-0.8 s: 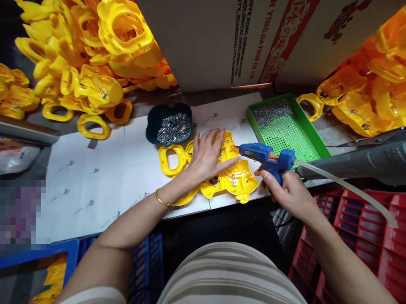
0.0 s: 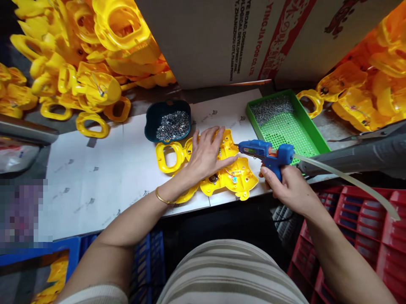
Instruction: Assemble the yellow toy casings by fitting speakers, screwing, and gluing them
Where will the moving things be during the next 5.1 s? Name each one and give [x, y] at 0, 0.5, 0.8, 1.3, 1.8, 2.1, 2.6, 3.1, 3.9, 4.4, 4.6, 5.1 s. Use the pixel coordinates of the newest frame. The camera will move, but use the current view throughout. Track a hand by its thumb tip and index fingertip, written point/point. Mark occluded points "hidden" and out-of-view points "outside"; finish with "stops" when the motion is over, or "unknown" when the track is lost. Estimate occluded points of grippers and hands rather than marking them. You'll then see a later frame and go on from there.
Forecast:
blue hot glue gun: [268, 155] [269, 158] [321, 219] [385, 175] [356, 172] stops
yellow toy casing with ring handle: [217, 180] [217, 180] [217, 180] [217, 180] [217, 180] [215, 185] [213, 186] [216, 191] [217, 187] [215, 186] [214, 186] [211, 195]
left hand: [237, 159]/[227, 129] [236, 159]/[226, 129] [234, 157]/[224, 129] [232, 157]/[231, 119] [223, 170]/[214, 137] [220, 188]/[207, 159] [220, 190]/[210, 166] [242, 184]/[246, 177] [248, 184]/[247, 184] [250, 184]/[246, 184] [250, 185]/[246, 185] [245, 194]/[244, 194]
right hand: [260, 169]/[271, 185] [259, 174]/[267, 189] [311, 240]/[289, 216] [382, 180]/[362, 185] [357, 174]/[354, 173] [300, 201]/[296, 192] [227, 169]/[224, 168] [257, 181]/[256, 180] [267, 187]/[261, 175] [257, 190]/[251, 175] [256, 191]/[251, 175] [248, 192]/[241, 184]

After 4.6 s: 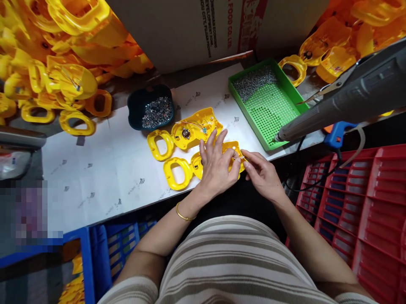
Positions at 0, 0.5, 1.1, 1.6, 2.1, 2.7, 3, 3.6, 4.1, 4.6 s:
yellow toy casing with ring handle: [204, 165] [202, 174] [194, 184] [192, 178] [193, 173] stops
left hand: [237, 160]/[235, 161] [233, 168]/[233, 169] [224, 177]/[226, 156] [223, 167]/[223, 150] [180, 158]/[180, 154] [202, 122]/[206, 117] [217, 122]/[215, 121] [217, 123]/[216, 126] [217, 124]/[217, 128] [213, 117]/[212, 121]
right hand: [243, 163]/[238, 151] [234, 165]/[229, 160] [222, 173]/[218, 164] [222, 163]/[221, 151] [177, 125]/[180, 124] [217, 118]/[217, 119] [217, 116]/[218, 119] [225, 122]/[222, 116] [223, 125]/[221, 119] [212, 114]/[212, 119]

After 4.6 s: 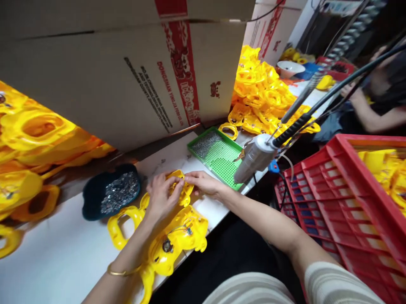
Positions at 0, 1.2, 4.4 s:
yellow toy casing with ring handle: [170, 245] [170, 289] hidden
yellow toy casing with ring handle: [152, 205] [159, 253] hidden
left hand: [182, 181]/[182, 182] [186, 248]/[178, 229] outside
right hand: [180, 178]/[181, 182] [183, 248]/[177, 232] [190, 256]/[189, 245]

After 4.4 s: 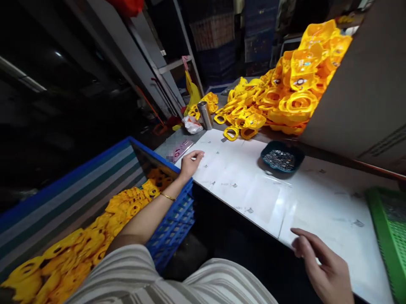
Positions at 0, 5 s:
right hand: [302, 242]/[298, 234] [207, 171]/[204, 171]

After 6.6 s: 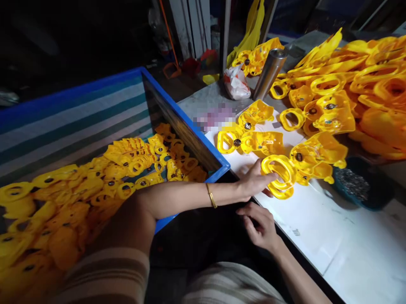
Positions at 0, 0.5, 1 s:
stack of yellow toy casings: [303, 164] [278, 158] [278, 158]
left hand: [282, 174]/[275, 165] [274, 176]/[269, 172] unknown
right hand: [246, 216]/[237, 215] [254, 215]/[247, 212] [254, 206]/[250, 204]

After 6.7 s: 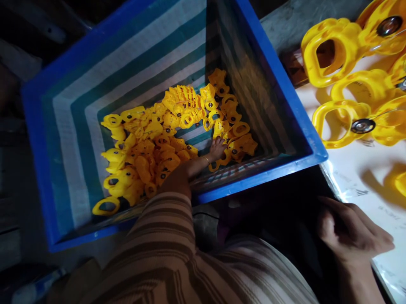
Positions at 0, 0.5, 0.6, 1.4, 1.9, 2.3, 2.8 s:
yellow toy casing with ring handle: [233, 150] [229, 145] [226, 135] outside outside outside outside
yellow toy casing with ring handle: hidden [231, 149] [228, 140] outside outside outside outside
left hand: [228, 153]/[229, 146] [216, 150]/[217, 146] [210, 145]/[213, 141] outside outside outside outside
right hand: [327, 208]/[320, 200] [321, 207]/[314, 200] [320, 207]/[312, 199] outside outside outside outside

